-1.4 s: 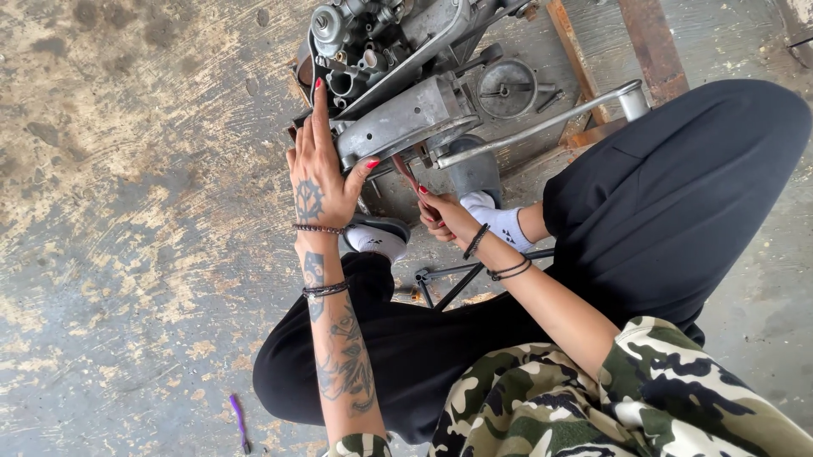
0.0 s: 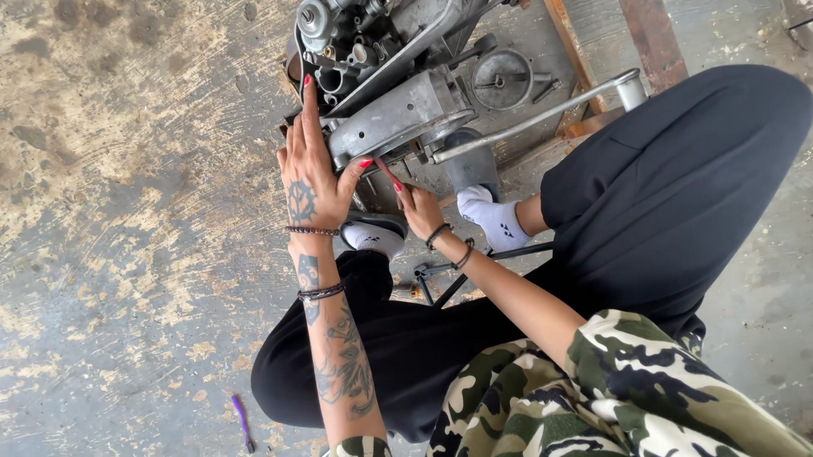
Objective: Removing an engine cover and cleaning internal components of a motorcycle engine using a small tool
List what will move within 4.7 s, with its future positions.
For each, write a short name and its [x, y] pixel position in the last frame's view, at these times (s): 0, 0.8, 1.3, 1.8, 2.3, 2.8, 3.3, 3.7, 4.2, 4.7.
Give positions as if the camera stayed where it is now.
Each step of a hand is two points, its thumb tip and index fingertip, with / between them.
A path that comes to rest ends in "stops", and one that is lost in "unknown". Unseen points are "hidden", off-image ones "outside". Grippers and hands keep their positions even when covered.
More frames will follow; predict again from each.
small red-handled brush: [395, 182] [382, 179] [385, 179] [379, 184] [378, 178] [402, 176] [404, 175] [410, 168] [418, 177] [441, 177]
right hand: [397, 185]/[397, 205] [386, 183]/[388, 209] [385, 180]/[401, 206] [380, 182]/[400, 214] [382, 182]/[393, 214] [409, 182]/[419, 205] [412, 181]/[424, 204] [420, 177]/[432, 199] [429, 184]/[445, 207] [446, 186]/[451, 214]

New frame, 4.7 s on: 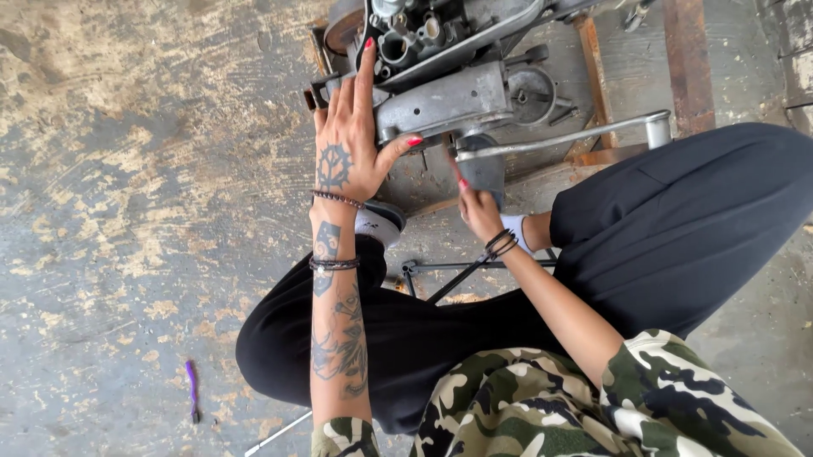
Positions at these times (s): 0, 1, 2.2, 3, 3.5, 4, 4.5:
small red-handled brush: [459, 176] [443, 171] [454, 178] [417, 174] [469, 160] [483, 156] [470, 170]
left hand: [418, 140]/[364, 50] [418, 141]/[362, 52] [423, 138]/[362, 46] [422, 138]/[366, 46] [412, 139]/[368, 60] [417, 131]/[367, 82] [422, 152]/[340, 52]
right hand: [461, 186]/[460, 215] [453, 181]/[456, 205] [459, 187]/[449, 206] [425, 187]/[416, 192] [482, 167]/[472, 163] [496, 162]/[485, 164] [467, 156]/[454, 157]

